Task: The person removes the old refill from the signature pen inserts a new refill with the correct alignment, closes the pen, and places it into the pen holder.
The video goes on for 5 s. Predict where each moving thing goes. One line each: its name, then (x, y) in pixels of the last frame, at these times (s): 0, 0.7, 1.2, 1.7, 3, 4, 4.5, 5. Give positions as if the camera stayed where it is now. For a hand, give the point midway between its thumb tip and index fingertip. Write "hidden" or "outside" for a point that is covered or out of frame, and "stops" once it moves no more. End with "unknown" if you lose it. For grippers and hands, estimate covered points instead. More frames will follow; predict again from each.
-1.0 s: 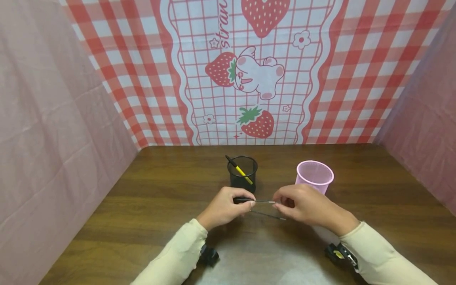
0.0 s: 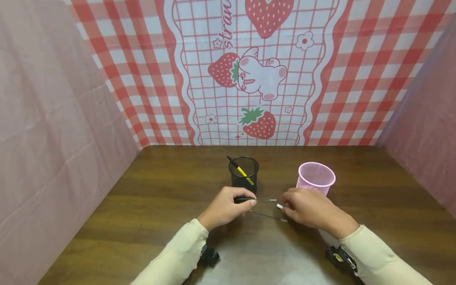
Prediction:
white pen barrel: (281, 207) (283, 208) (284, 210) (282, 207) (281, 200) (276, 203) (271, 208) (271, 205)
right hand: (286, 207) (292, 211) (293, 212) (291, 209) (290, 203) (283, 206) (279, 209) (277, 208)

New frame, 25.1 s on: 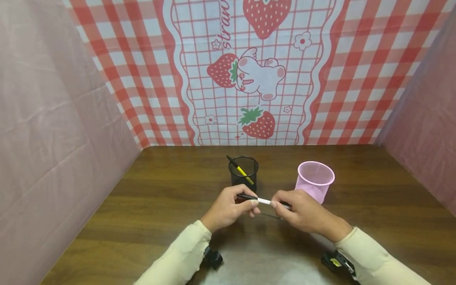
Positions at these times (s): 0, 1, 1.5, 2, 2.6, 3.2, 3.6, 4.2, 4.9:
black pen grip section: (247, 197) (248, 194) (252, 188) (252, 188) (252, 189) (250, 185) (249, 182) (248, 184) (243, 179)
left hand: (262, 201) (262, 197) (266, 193) (268, 194) (267, 194) (265, 191) (263, 189) (264, 191) (258, 186)

